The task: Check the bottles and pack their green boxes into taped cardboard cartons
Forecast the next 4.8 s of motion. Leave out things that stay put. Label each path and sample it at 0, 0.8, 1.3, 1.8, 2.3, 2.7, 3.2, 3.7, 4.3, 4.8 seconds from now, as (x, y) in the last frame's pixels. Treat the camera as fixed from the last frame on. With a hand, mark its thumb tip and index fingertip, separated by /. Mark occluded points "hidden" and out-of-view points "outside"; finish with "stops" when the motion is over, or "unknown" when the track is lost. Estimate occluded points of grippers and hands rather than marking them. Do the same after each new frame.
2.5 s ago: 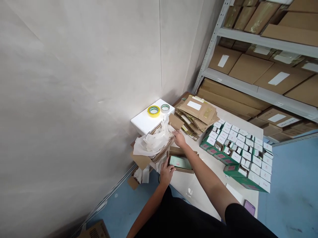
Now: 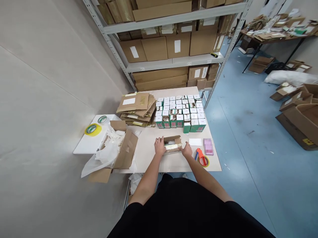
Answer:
small brown cardboard carton: (172, 144) (178, 147) (179, 147) (176, 147) (174, 148) (174, 152) stops
orange and blue tape dispenser: (202, 158) (199, 154) (201, 156) (189, 146) (182, 146) (181, 149) (180, 148) (180, 150) (179, 147) (183, 146)
left hand: (165, 147)/(163, 137) (176, 154)/(176, 147) (175, 155)/(176, 147) (175, 153)/(177, 147) (169, 146)/(171, 143) (181, 144)/(181, 143) (177, 148)/(177, 145) (177, 149)/(177, 147) (172, 140)/(173, 141) (164, 139)/(165, 139)
right hand: (180, 147)/(185, 143) (199, 153)/(200, 152) (196, 159)/(199, 157) (187, 152)/(190, 145) (180, 153)/(180, 146) (179, 155)/(179, 147) (179, 155)/(179, 146) (177, 156)/(179, 147) (179, 152)/(181, 148) (183, 147)/(186, 149)

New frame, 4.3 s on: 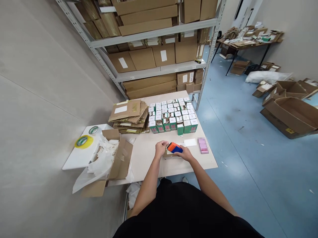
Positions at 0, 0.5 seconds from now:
left hand: (167, 142)/(168, 143) (159, 142)/(160, 142)
right hand: (175, 153)/(177, 149) (178, 147)/(182, 149)

